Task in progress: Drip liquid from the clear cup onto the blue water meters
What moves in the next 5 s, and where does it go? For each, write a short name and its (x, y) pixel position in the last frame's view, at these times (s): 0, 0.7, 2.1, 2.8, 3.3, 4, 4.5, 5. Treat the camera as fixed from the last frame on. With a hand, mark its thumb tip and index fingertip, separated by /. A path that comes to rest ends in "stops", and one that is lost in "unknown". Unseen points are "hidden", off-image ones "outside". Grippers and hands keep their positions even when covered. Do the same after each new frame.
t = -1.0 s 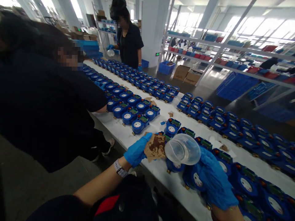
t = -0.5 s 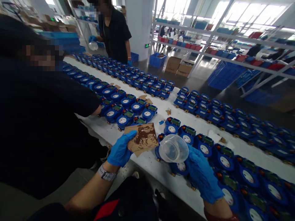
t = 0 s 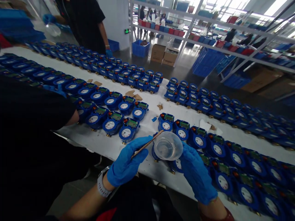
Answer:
clear plastic cup: (168, 146) (201, 111) (184, 108) stops
stained cardboard piece: (147, 144) (141, 149) stops
left hand: (147, 151)/(146, 140) (136, 145)/(135, 143) (137, 145)/(134, 146) stops
right hand: (184, 150)/(180, 144) (207, 115)/(207, 114) (190, 104)/(189, 104) stops

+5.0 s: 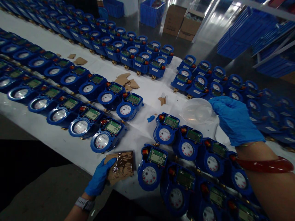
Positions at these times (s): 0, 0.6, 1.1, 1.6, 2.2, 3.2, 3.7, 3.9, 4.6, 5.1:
clear plastic cup: (197, 111) (198, 111) (200, 111) (201, 111) (203, 112) (205, 113) stops
right hand: (211, 104)/(209, 104) (212, 103)/(211, 104) (214, 104)/(211, 103) (216, 104)/(214, 104) (218, 105)/(214, 104) (220, 106)/(216, 105) (221, 105)/(217, 105) stops

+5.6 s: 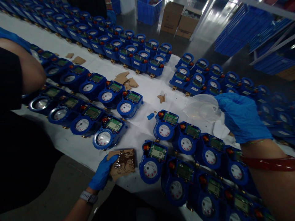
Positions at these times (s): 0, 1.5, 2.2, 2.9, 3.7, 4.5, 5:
clear plastic cup: (203, 108) (205, 109) (205, 109) (205, 110) (205, 111) (207, 113) (207, 114)
right hand: (217, 101)/(214, 101) (220, 101)/(217, 103) (220, 101)/(217, 102) (220, 102)/(217, 102) (221, 103)/(218, 104) (223, 106)/(219, 106) (223, 107)/(218, 107)

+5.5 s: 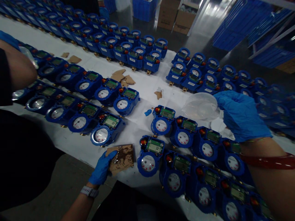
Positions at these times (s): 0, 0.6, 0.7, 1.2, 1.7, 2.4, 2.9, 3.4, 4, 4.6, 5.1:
clear plastic cup: (202, 107) (201, 107) (201, 107) (200, 107) (200, 108) (199, 110) (198, 110) (195, 109) (192, 108) (190, 105) (186, 103)
right hand: (217, 99)/(213, 99) (215, 99)/(213, 98) (216, 99)/(213, 98) (215, 99)/(213, 99) (214, 101)/(212, 100) (214, 102)/(212, 101) (212, 102)/(210, 101) (209, 101)/(206, 100) (205, 99)/(203, 99) (202, 96)/(201, 95) (199, 93)/(197, 94)

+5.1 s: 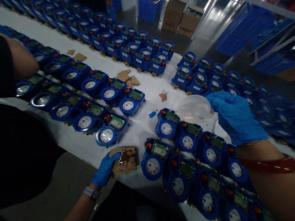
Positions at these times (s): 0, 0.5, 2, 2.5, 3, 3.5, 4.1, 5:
clear plastic cup: (195, 109) (193, 107) (196, 104) (198, 104) (201, 104) (203, 104) (204, 105) (205, 105)
right hand: (210, 100)/(207, 100) (207, 98)/(204, 98) (210, 95)/(207, 95) (211, 96)/(209, 96) (215, 95)/(212, 97) (218, 95)/(213, 99) (218, 98)/(214, 100) (219, 98)/(215, 100)

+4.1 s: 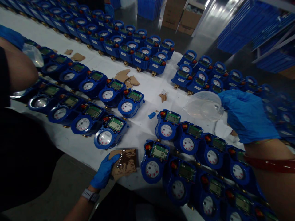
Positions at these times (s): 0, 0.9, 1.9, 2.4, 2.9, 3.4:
clear plastic cup: (205, 106) (206, 107) (206, 111) (227, 122) outside outside
stained cardboard piece: (124, 163) (124, 163) (124, 163) (123, 164) (105, 190) (97, 214)
left hand: (120, 154)/(120, 152) (120, 155)/(120, 152) (121, 155)/(120, 152) (120, 160)/(120, 153) (98, 186)/(102, 175) (99, 219)/(107, 182)
right hand: (219, 99)/(215, 102) (221, 100)/(217, 102) (224, 109)/(220, 110) (241, 135)/(240, 131) outside outside

